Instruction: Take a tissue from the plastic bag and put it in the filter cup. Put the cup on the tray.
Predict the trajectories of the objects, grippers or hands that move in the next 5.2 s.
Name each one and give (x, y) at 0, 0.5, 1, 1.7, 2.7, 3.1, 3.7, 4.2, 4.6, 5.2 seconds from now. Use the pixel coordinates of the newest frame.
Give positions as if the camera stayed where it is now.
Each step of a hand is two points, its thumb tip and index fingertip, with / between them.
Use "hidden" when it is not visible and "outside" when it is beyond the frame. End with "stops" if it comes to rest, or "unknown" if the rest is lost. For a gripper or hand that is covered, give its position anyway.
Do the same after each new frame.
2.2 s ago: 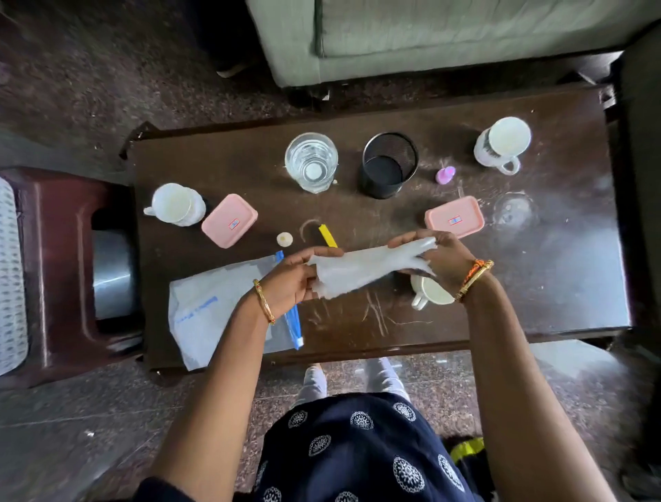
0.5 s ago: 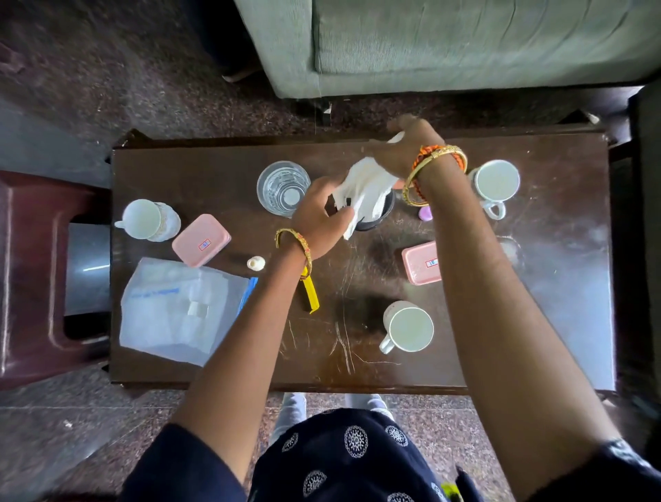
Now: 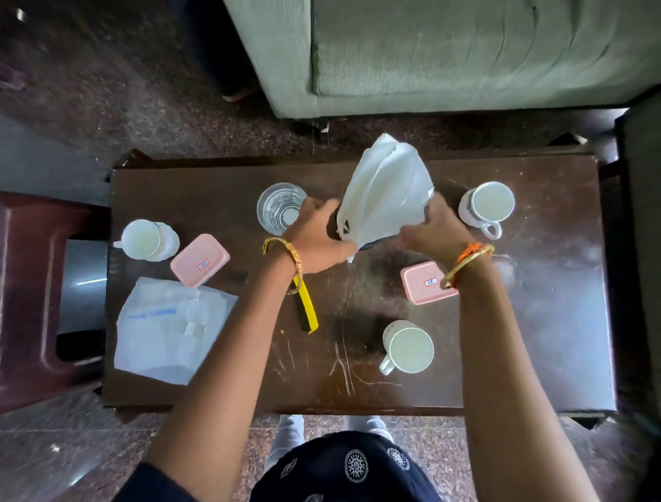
white paper tissue: (384, 191) (376, 187) (365, 195) (359, 200) (366, 204) (366, 204) (384, 183) stops
black mesh cup: (366, 242) (366, 242) (366, 242) (366, 242) (366, 242) (366, 242) (377, 219) (377, 222) (373, 213) (373, 213)
clear glass of water: (281, 208) (281, 208) (281, 208) (281, 208) (281, 208) (281, 208) (314, 211) stops
left hand: (358, 245)/(348, 208) (347, 206)/(337, 210) (342, 222)/(336, 226) (330, 211)/(326, 193) (312, 224)/(308, 202) (312, 243)/(257, 201) (339, 230)/(298, 200) (339, 229)/(298, 198) (309, 245)/(289, 220) (194, 380)/(199, 362)
right hand: (392, 227)/(403, 196) (404, 204)/(410, 190) (380, 216)/(395, 201) (377, 173)/(393, 181) (407, 209)/(412, 199) (334, 241)/(393, 194) (351, 217)/(397, 187) (350, 219)/(396, 189) (359, 227)/(398, 211) (226, 331)/(222, 315)

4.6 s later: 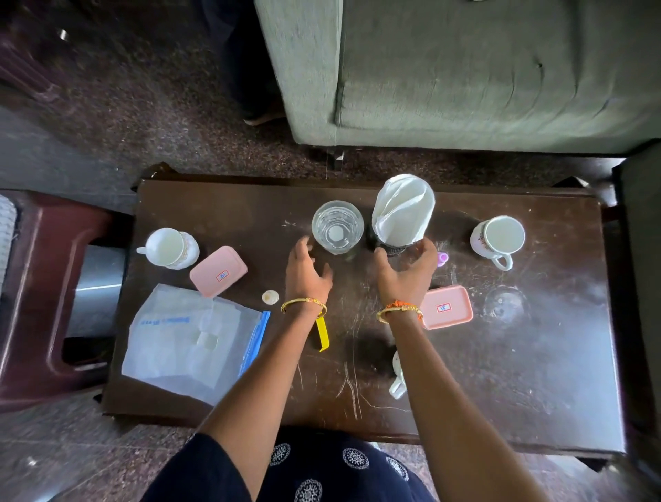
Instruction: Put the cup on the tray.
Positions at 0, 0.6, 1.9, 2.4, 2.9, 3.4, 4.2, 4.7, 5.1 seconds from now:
plastic bag with blue zip: (194, 343) (176, 344) (174, 352) (182, 346) (186, 351) (191, 349) (195, 341) (181, 348) (181, 348)
left hand: (327, 264)/(309, 239) (202, 392)/(207, 374) (155, 392)/(149, 390) (148, 378)/(151, 384) (145, 378)/(145, 388) (158, 402)/(163, 375) (148, 404)/(159, 369) (155, 302)/(130, 265) (189, 264)/(170, 227)
right hand: (378, 249)/(415, 237) (239, 344)/(236, 327) (245, 368)/(234, 358) (229, 350)/(235, 358) (238, 354)/(242, 370) (242, 384)/(234, 355) (229, 389)/(231, 353) (201, 326)/(197, 319) (259, 298)/(258, 302)

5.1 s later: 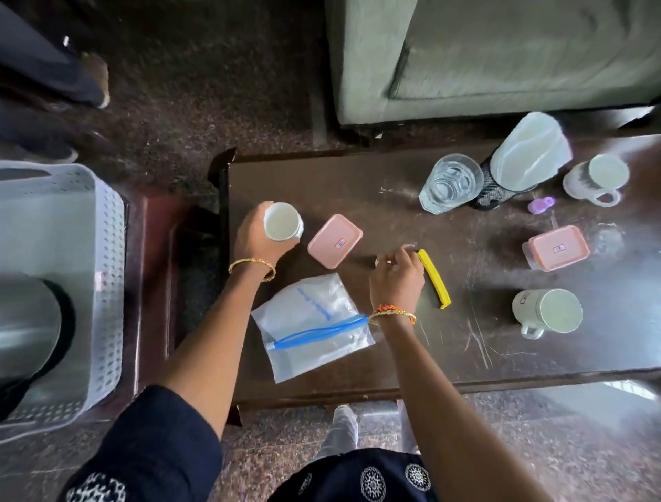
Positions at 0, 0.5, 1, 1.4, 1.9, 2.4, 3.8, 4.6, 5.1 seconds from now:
small white cup: (282, 223) (404, 252) (498, 287) (487, 284) (268, 269) outside outside outside outside
white mug: (548, 312) (548, 312) (554, 307) (542, 302) (345, 252) (16, 193) (17, 211) (24, 210) (24, 210)
left hand: (298, 239)/(273, 204) (423, 272)/(406, 236) (508, 307)/(498, 272) (500, 304)/(488, 265) (298, 282)/(261, 253) outside outside (366, 243)/(359, 249) (560, 253)/(557, 245)
right hand: (387, 259)/(385, 263) (482, 292)/(482, 284) (534, 292)/(586, 297) (519, 305)/(565, 294) (325, 281)/(355, 234) outside/(15, 167) (32, 237)/(12, 180) (403, 245)/(409, 248) (634, 226)/(640, 229)

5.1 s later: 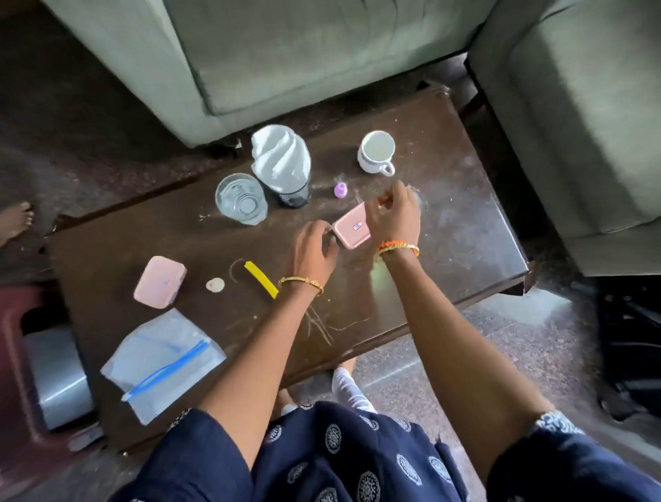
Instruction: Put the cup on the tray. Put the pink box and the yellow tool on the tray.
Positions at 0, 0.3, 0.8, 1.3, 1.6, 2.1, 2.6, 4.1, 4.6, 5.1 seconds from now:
plastic bag with blue zip: (162, 364) (162, 364) (162, 364) (162, 364) (162, 364) (162, 364) (162, 364) (162, 364) (156, 361) (135, 366)
white mug: (376, 152) (375, 151) (373, 153) (317, 239) (165, 322) outside outside outside stops
left hand: (329, 241)/(329, 233) (367, 188)/(352, 164) (361, 153)/(360, 144) (275, 225)/(286, 225) (117, 344)/(123, 336) outside outside outside (162, 430)/(162, 390) (119, 401)/(117, 409)
right hand: (374, 202)/(381, 203) (367, 160)/(397, 130) (363, 162)/(380, 129) (302, 260)/(321, 223) (150, 354)/(155, 308) outside outside (31, 375)/(20, 380) (218, 388)/(201, 364) (205, 379)/(197, 365)

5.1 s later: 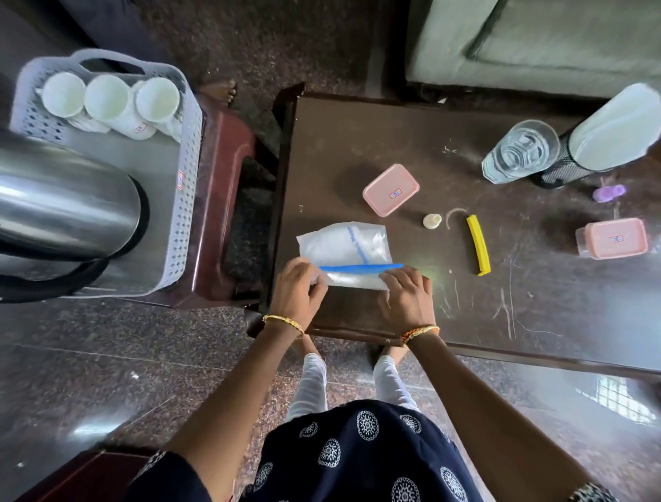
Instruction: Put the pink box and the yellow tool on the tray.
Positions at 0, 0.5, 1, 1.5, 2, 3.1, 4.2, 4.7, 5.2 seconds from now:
plastic bag with blue zip: (346, 255) (299, 230) (188, 127) (77, 76) (72, 102) (62, 97) stops
pink lidded box: (390, 189) (390, 189) (390, 189) (390, 189) (390, 189) (390, 189) (390, 189) (387, 198) (411, 209)
pink lidded box: (613, 238) (613, 238) (613, 238) (613, 238) (613, 238) (613, 238) (613, 238) (610, 236) (575, 237)
left hand: (318, 278)/(314, 283) (247, 191)/(243, 197) (91, 71)/(97, 92) (7, 41)/outside (5, 79)/outside (93, 45)/(98, 49) (434, 196)/(395, 160) (408, 204)/(377, 183) (441, 215)/(396, 204)
right hand: (385, 302)/(383, 284) (350, 190)/(349, 200) (216, 86)/(219, 93) (109, 59)/(117, 45) (108, 91)/(122, 73) (131, 74)/(148, 89) (614, 250)/(617, 268) (597, 220)/(612, 255) (558, 235)/(579, 250)

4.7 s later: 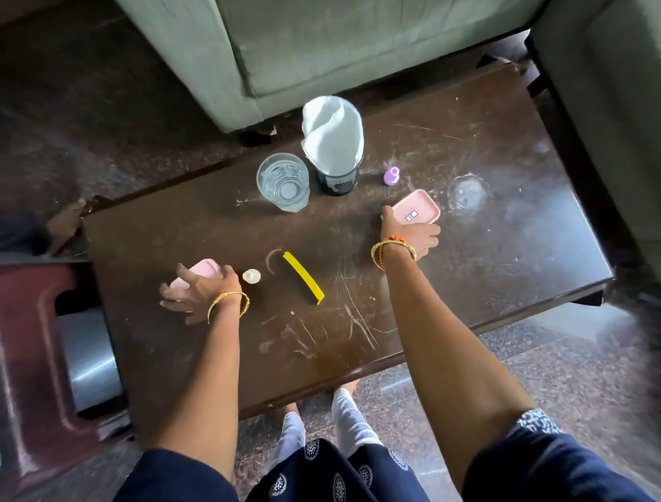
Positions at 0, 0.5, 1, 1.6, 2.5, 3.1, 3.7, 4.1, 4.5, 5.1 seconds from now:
pink lidded box: (196, 276) (210, 283) (152, 339) outside outside outside outside outside outside outside
pink lidded box: (414, 211) (360, 240) (161, 339) outside outside outside outside outside outside outside
left hand: (224, 270)/(183, 266) (242, 273)/(198, 283) (136, 331)/(139, 350) outside outside outside outside outside outside outside
right hand: (388, 208)/(424, 228) (334, 252)/(372, 249) (149, 370)/(190, 332) outside outside outside outside outside outside outside

